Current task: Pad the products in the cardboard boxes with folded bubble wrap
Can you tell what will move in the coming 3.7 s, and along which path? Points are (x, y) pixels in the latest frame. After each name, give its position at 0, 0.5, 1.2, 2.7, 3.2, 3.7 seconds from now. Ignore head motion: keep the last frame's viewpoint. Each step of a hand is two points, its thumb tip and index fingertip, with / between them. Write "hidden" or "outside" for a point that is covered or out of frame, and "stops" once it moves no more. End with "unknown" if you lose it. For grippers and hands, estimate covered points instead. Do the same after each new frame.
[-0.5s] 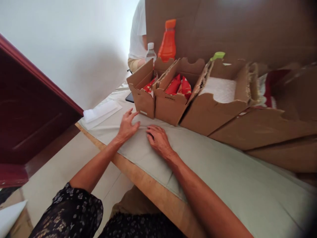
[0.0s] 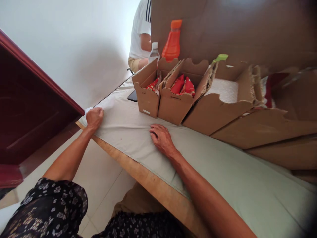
white bubble wrap sheet: (103, 108) (193, 158) (214, 180) hidden (133, 123) (133, 123)
left hand: (103, 111)/(106, 112) (166, 152)/(170, 151) (167, 153)/(171, 147) unknown
right hand: (152, 134)/(147, 133) (209, 157)/(187, 143) (223, 176)/(214, 164) unknown

